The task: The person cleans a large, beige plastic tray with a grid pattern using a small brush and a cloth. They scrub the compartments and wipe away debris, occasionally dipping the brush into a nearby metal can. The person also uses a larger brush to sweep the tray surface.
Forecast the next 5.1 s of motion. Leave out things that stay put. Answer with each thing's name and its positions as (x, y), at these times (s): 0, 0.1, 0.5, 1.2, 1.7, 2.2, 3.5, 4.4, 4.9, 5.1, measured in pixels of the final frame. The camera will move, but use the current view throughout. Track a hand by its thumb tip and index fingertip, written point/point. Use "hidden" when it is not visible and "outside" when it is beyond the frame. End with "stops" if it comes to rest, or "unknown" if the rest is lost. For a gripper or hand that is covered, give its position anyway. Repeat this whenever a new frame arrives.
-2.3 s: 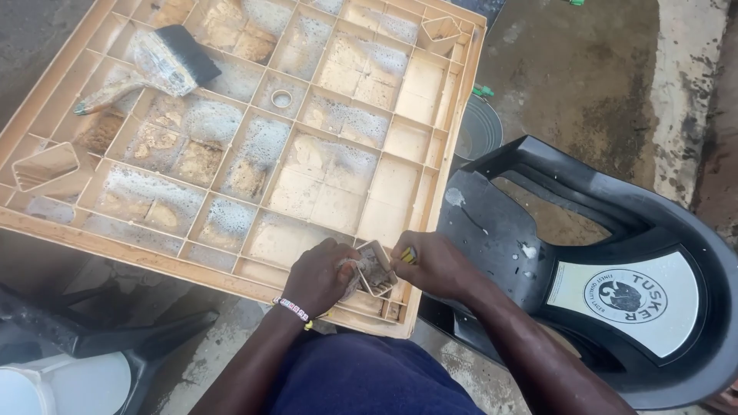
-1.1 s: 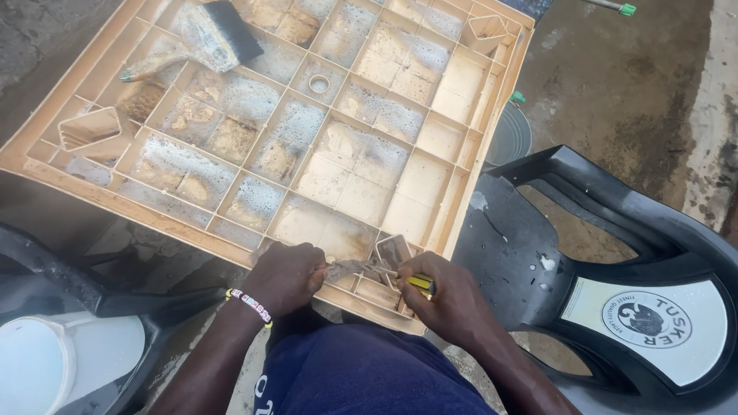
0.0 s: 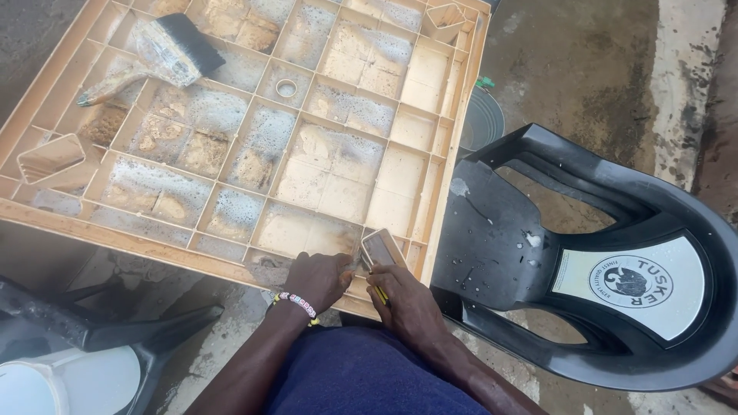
yellow-handled screwdriver: (377, 289) (371, 291) (386, 282) (373, 276) (368, 259) hidden (415, 281) (405, 298) (477, 275) (453, 249)
grey-brown cloth rag: (272, 270) (272, 271) (273, 269) (276, 270) (278, 272) (280, 269) (316, 275) (313, 277) (337, 274) (404, 245)
left hand: (352, 274)/(349, 264) (350, 275)/(345, 269) (349, 283)/(348, 272) (354, 274)/(351, 272) (354, 272)/(355, 275) (353, 271)/(359, 272) (394, 297)/(390, 290) (394, 299)/(379, 300) (424, 275)/(417, 278) (409, 255)/(392, 263)
right hand: (368, 291)/(370, 280) (361, 290)/(365, 281) (377, 286)/(380, 272) (368, 278)/(371, 269) (360, 270)/(358, 255) (366, 267)/(363, 253) (408, 287)/(413, 282) (403, 300)/(410, 302) (463, 268)/(471, 267) (445, 250)/(447, 244)

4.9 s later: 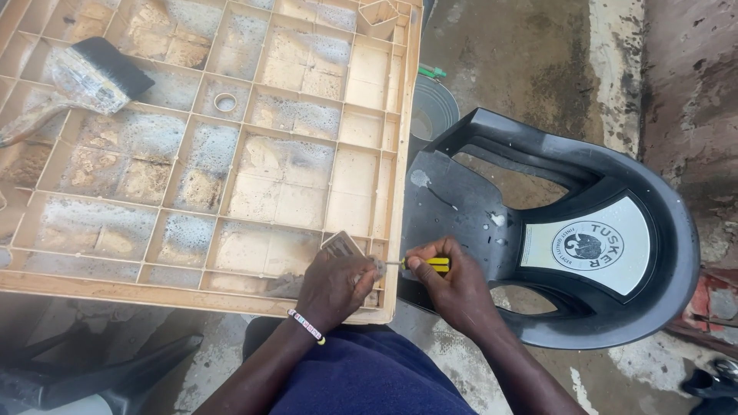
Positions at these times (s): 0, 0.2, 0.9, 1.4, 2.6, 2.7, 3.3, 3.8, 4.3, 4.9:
yellow-handled screwdriver: (424, 264) (402, 242) (387, 232) (374, 226) (382, 231) (382, 228) (390, 223) (419, 292) (396, 306) (369, 292)
grey-brown cloth rag: (291, 285) (358, 245) (287, 277) (358, 257) (357, 263) (359, 264) (355, 263) (305, 286) (288, 286) (297, 284)
left hand: (378, 272)/(373, 276) (363, 255)/(349, 265) (363, 273)/(359, 278) (365, 271)/(359, 263) (360, 280)/(361, 269) (359, 278)/(357, 273) (363, 271)/(359, 273) (341, 342)/(340, 341) (337, 317)/(349, 308) (354, 311)/(363, 307)
right hand: (409, 260)/(419, 257) (393, 244)/(396, 238) (383, 239)/(380, 233) (366, 232)/(367, 223) (374, 229)/(379, 236) (373, 232)/(377, 232) (380, 226)/(382, 223) (409, 293)/(417, 292) (384, 309)/(391, 307) (372, 300)/(380, 302)

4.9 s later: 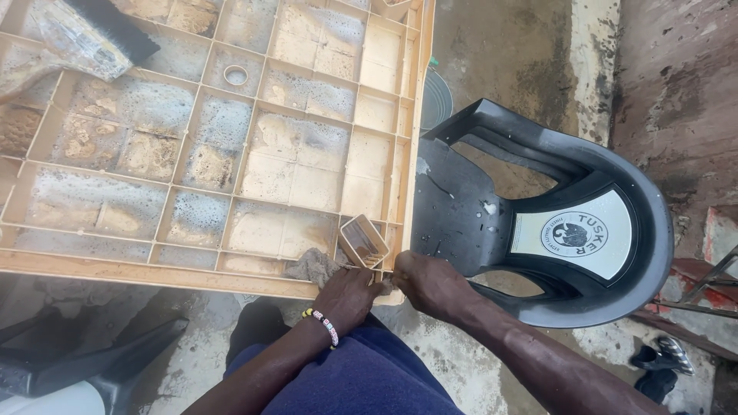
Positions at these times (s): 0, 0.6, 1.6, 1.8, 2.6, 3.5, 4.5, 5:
yellow-handled screwdriver: (394, 274) (399, 301) (415, 300) (414, 301) (417, 295) (431, 292) (385, 298) (398, 287)
left hand: (372, 293)/(379, 289) (373, 295)/(375, 286) (370, 295)/(376, 292) (370, 296)/(377, 291) (373, 302)/(377, 292) (336, 302)/(335, 299) (345, 301)/(345, 297) (331, 294)/(332, 290)
right hand: (399, 282)/(405, 284) (390, 298)/(395, 295) (409, 297)/(407, 293) (411, 300)/(409, 291) (410, 290)/(408, 287) (426, 287)/(417, 288) (377, 300)/(380, 301) (389, 284)/(390, 287)

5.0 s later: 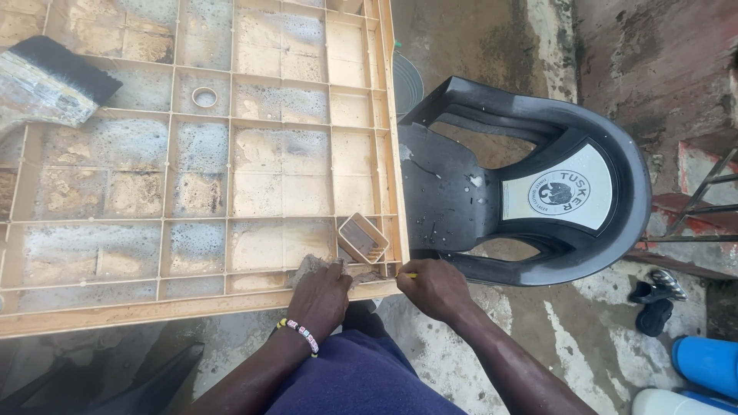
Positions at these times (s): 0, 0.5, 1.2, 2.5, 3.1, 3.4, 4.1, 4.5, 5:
yellow-handled screwdriver: (406, 276) (373, 284) (457, 247) (408, 248) (401, 250) (406, 246) (447, 207) (403, 206) (401, 212)
grey-brown cloth rag: (314, 269) (321, 264) (334, 266) (334, 265) (333, 266) (334, 266) (393, 204) (380, 207) (376, 216)
left hand: (343, 293)/(343, 289) (337, 285)/(338, 282) (406, 253)/(405, 251) (385, 278)/(394, 268) (381, 284)/(386, 278) (392, 277)/(386, 280) (398, 187)/(405, 178) (375, 227)/(376, 204) (375, 223)/(372, 213)
right hand: (397, 274)/(398, 276) (365, 282)/(364, 278) (455, 244)/(447, 240) (408, 250)/(401, 244) (398, 250)/(401, 253) (400, 248)/(405, 244) (442, 206)/(441, 195) (398, 206)/(396, 202) (399, 209)/(394, 220)

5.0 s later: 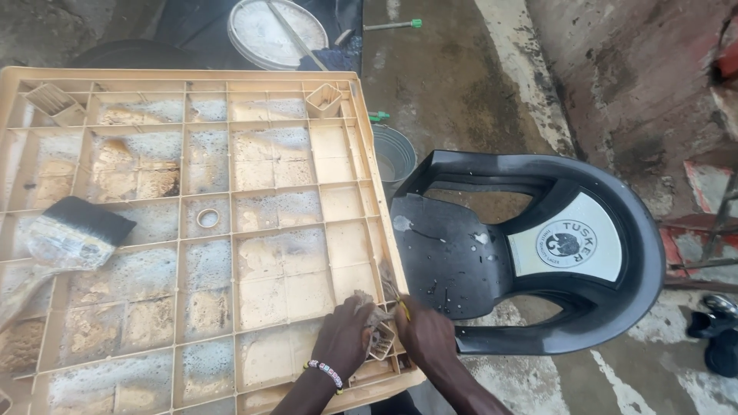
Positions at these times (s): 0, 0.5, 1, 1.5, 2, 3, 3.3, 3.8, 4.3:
large beige plastic grid tray: (208, 220) (208, 220) (208, 220) (204, 225) (194, 234) (190, 240) (195, 245) stops
yellow-handled screwdriver: (401, 305) (404, 292) (411, 256) (436, 234) (380, 264) (322, 382) (324, 367) (399, 312) (474, 276)
grey-brown cloth rag: (377, 314) (383, 306) (407, 277) (418, 251) (375, 286) (304, 410) (302, 386) (366, 317) (374, 269)
left hand: (376, 324)/(374, 309) (373, 318)/(373, 309) (404, 290)/(407, 258) (400, 341)/(389, 338) outside/(346, 413) outside outside (354, 342)/(350, 345) (363, 266)/(363, 266)
right hand: (398, 305)/(396, 314) (413, 306)/(412, 292) (407, 286)/(399, 272) (429, 249)/(423, 243) (382, 285)/(388, 271) outside/(327, 393) (311, 402)/(326, 388) (379, 347)/(383, 310) (476, 283)/(463, 267)

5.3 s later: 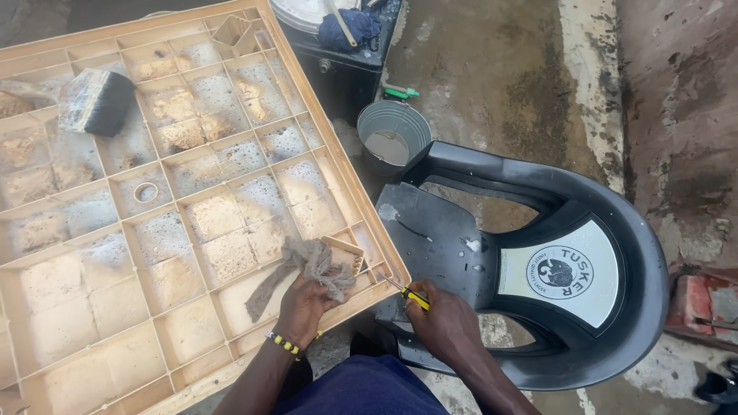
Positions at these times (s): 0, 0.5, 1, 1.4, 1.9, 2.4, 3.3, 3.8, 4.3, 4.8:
yellow-handled screwdriver: (411, 295) (403, 292) (413, 305) (406, 286) (403, 285) (402, 278) (376, 267) (367, 260) (368, 268) (378, 259)
grey-brown cloth rag: (311, 266) (301, 275) (318, 264) (320, 263) (318, 263) (320, 262) (287, 277) stops
left hand: (327, 285)/(331, 260) (298, 301)/(303, 309) (347, 283)/(337, 275) (370, 303)/(355, 294) (347, 289)/(342, 292) (340, 305)/(337, 304) (349, 262)/(347, 259) (349, 265)/(348, 265) stops
right hand: (411, 301)/(412, 289) (404, 299)/(404, 283) (414, 310)/(410, 297) (403, 289)/(400, 277) (405, 289)/(400, 277) (403, 280)/(397, 268) (372, 269)/(369, 266) (368, 265)/(367, 263) (367, 277)/(370, 274) (380, 255)/(382, 255)

